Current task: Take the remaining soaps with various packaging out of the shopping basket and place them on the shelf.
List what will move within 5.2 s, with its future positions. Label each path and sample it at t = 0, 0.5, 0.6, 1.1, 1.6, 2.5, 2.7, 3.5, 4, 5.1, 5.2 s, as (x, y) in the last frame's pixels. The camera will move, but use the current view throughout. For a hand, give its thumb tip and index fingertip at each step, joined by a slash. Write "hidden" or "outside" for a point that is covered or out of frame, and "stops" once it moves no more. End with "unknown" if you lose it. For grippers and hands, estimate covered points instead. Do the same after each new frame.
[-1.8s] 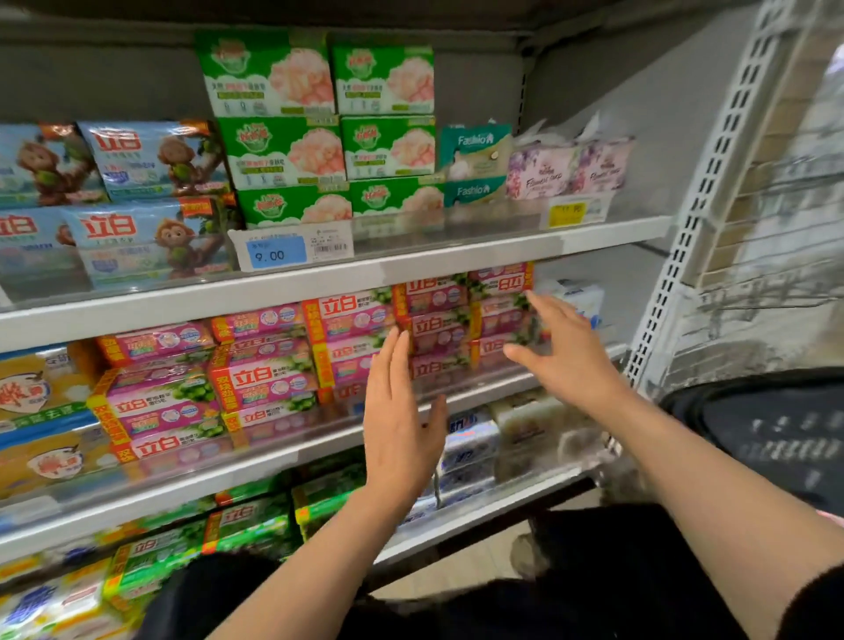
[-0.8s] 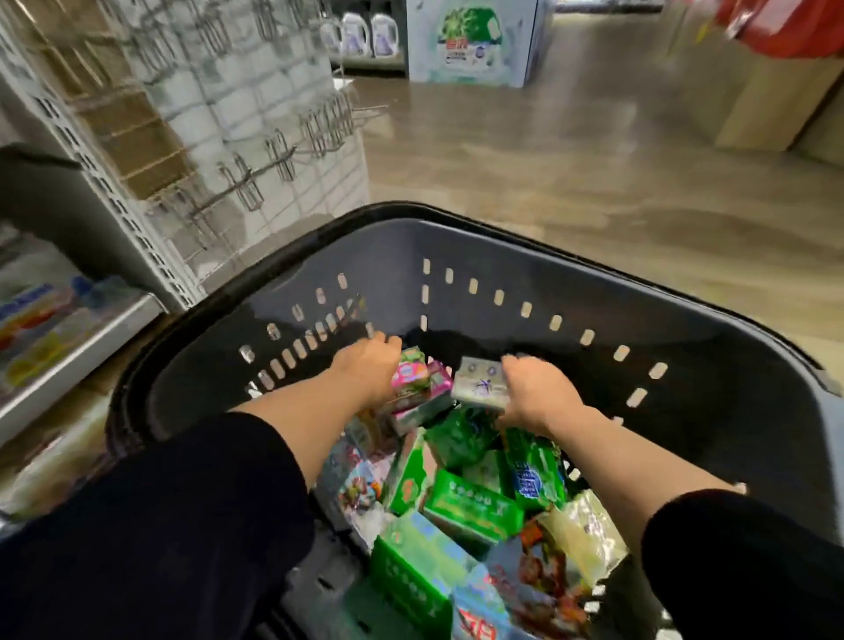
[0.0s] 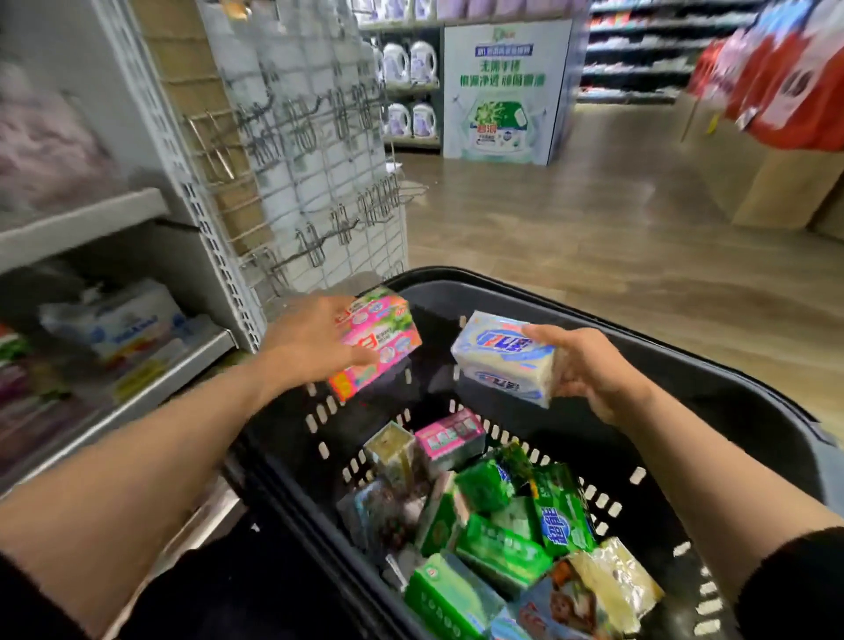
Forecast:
pink soap pack: (373, 343) outside outside outside outside outside outside outside outside hidden hidden
white and blue soap pack: (504, 358) (116, 383) outside outside outside outside outside outside outside outside outside
left hand: (387, 359)/(365, 323) outside outside outside outside outside outside outside outside unknown
right hand: (522, 335)/(512, 348) (168, 408)/(164, 379) (49, 449)/(33, 438) outside outside outside outside outside outside outside outside

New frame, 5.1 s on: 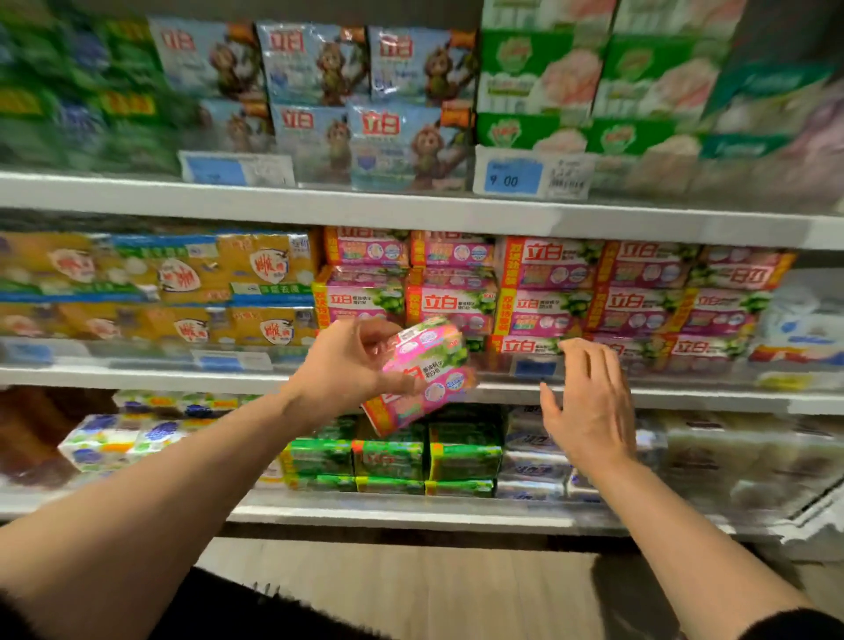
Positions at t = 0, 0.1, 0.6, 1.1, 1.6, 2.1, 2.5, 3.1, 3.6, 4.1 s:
pink soap pack: (418, 373) (420, 313) (459, 278) (450, 273) (362, 281) stops
left hand: (429, 390)/(410, 346) (428, 355)/(412, 282) (456, 307)/(452, 252) (458, 278)/(409, 277) (441, 292)/(404, 268) outside outside outside outside outside
right hand: (546, 392)/(563, 352) (543, 372)/(554, 325) (563, 334)/(585, 293) (555, 323)/(573, 286) (554, 342)/(567, 289) outside unknown

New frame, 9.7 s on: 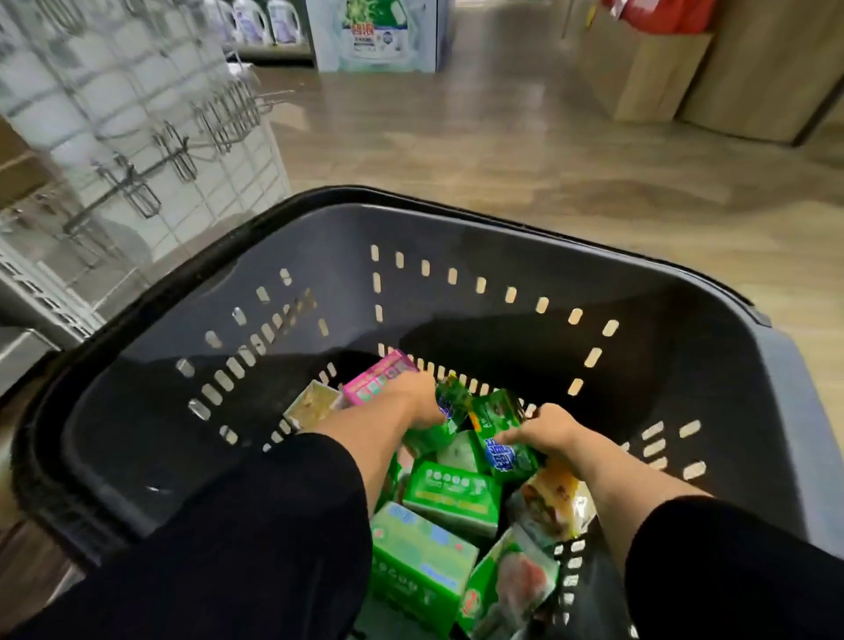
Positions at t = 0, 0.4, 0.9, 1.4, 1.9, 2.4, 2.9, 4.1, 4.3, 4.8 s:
green soap pack with blue logo: (501, 435) (504, 434) (479, 403) outside hidden hidden hidden hidden hidden hidden
green soap pack with blue logo: (442, 412) (443, 411) (375, 373) outside hidden hidden hidden hidden hidden hidden
left hand: (445, 414)/(424, 401) (452, 412)/(420, 412) (388, 382)/(354, 363) outside unknown
right hand: (496, 433)/(534, 420) (504, 455)/(520, 431) (472, 415)/(493, 414) (73, 381)/(110, 235) unknown

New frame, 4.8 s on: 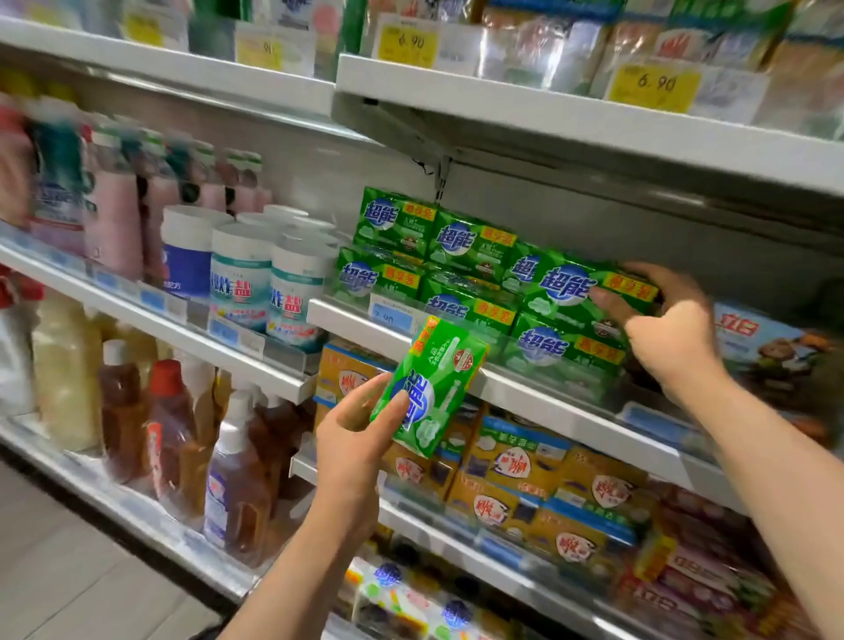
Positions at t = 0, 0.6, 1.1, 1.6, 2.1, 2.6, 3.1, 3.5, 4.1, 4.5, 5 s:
green soap pack with blue logo: (430, 384) (486, 224) (485, 264) stops
left hand: (416, 405)/(399, 373) (483, 192)/(454, 198) (482, 160)/(474, 202) (507, 259)/(464, 211) (663, 368)/(640, 325) unknown
right hand: (579, 286)/(608, 262) (581, 313)/(641, 268) (603, 303)/(635, 268) (613, 304)/(639, 267) outside unknown

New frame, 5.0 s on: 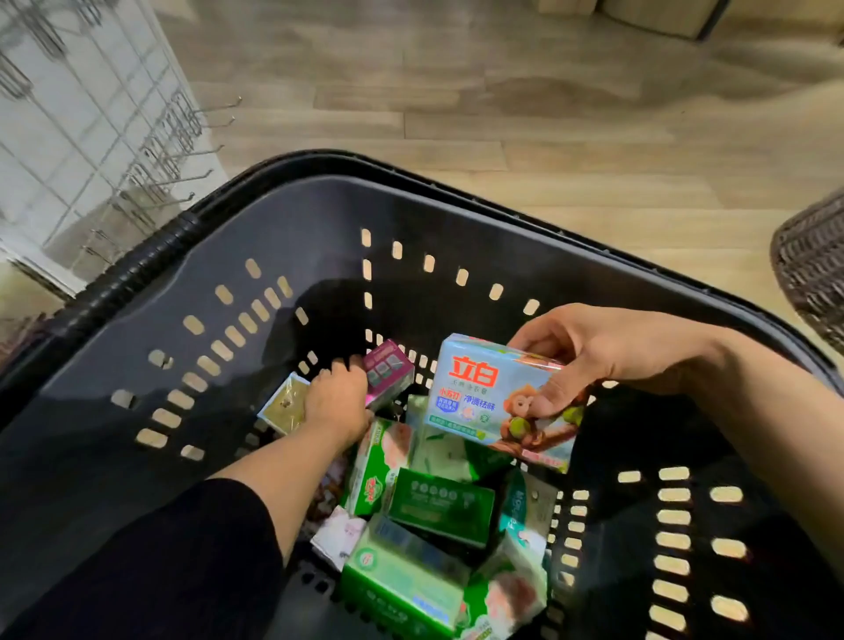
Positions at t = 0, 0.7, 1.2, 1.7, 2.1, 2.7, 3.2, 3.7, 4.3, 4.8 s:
pink soap pack: (384, 372) outside hidden hidden hidden hidden hidden hidden hidden hidden
left hand: (373, 408)/(352, 366) outside unknown
right hand: (532, 415)/(506, 381) (443, 389)/(410, 318) unknown

